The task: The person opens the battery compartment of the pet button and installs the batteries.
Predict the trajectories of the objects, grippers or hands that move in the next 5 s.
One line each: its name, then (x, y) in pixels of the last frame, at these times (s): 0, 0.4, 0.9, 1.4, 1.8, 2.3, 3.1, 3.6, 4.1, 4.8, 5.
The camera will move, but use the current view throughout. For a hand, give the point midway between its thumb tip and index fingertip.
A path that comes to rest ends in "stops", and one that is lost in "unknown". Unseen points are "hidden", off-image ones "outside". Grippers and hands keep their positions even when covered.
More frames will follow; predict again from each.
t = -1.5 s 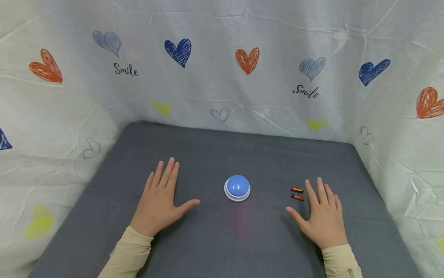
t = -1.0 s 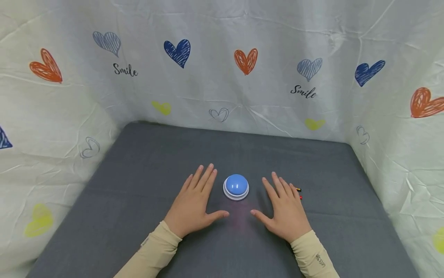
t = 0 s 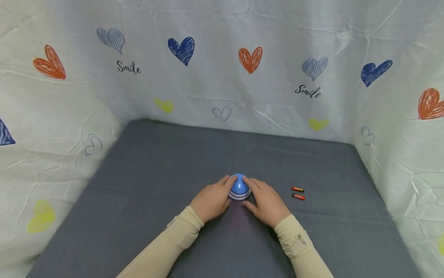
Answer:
round blue and white pet button: (239, 187) (240, 193) (243, 188) (241, 201) stops
white battery cover: hidden hidden hidden hidden (246, 204) (244, 204) (241, 203) (242, 203) (255, 195) (304, 211) (303, 213)
left hand: (220, 186) (224, 191) (227, 186) (226, 194) stops
right hand: (229, 189) (229, 192) (232, 187) (233, 190) (233, 191) (228, 202) (229, 204) (231, 206) (246, 200) (288, 211) (284, 197)

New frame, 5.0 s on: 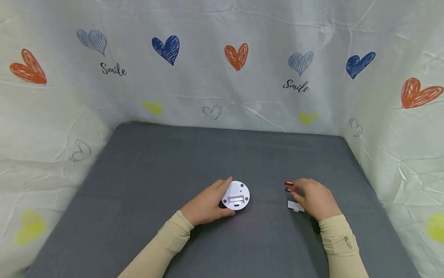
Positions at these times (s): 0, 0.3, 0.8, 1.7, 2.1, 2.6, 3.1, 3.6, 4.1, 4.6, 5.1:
red and black battery: (290, 183) (289, 183) (275, 184) (232, 200) (234, 200) (233, 201) (231, 200) (230, 199) (234, 200) stops
red and black battery: (289, 190) (289, 190) (289, 190) (289, 190) (289, 190) (289, 190) (289, 190) (289, 190) (290, 190) (290, 191) (262, 191)
right hand: (277, 193) (273, 182) (258, 184) (221, 199) (227, 196) (227, 196) (225, 195) (223, 189) (259, 182) (275, 190) (248, 191)

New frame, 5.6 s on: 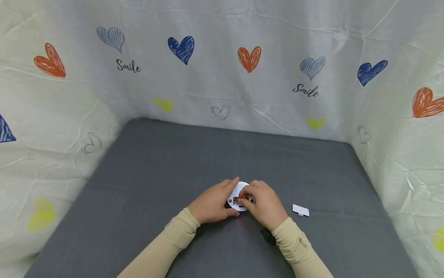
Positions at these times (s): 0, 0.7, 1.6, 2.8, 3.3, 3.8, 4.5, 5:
white battery cover: (301, 210) (301, 210) (301, 210) (301, 209) (288, 204) (247, 199) (239, 201) (239, 200)
right hand: (227, 198) (222, 198) (227, 197) (285, 212) (274, 206) (238, 203) (229, 205) (230, 204)

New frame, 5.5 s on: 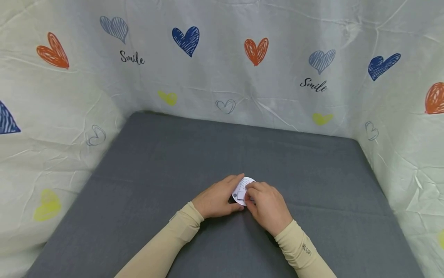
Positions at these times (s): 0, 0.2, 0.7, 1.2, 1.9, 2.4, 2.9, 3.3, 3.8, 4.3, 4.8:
right hand: (233, 198) (233, 197) (233, 198) (234, 199) (233, 196) (234, 198) (234, 188) (234, 191) (234, 189) (239, 184) (235, 182)

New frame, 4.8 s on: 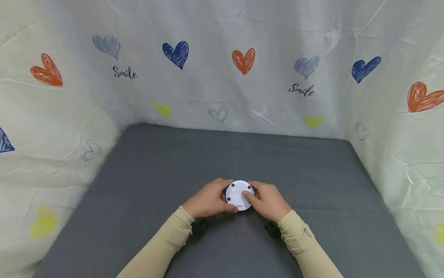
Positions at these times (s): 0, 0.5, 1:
left hand: (225, 194) (226, 185) (225, 183)

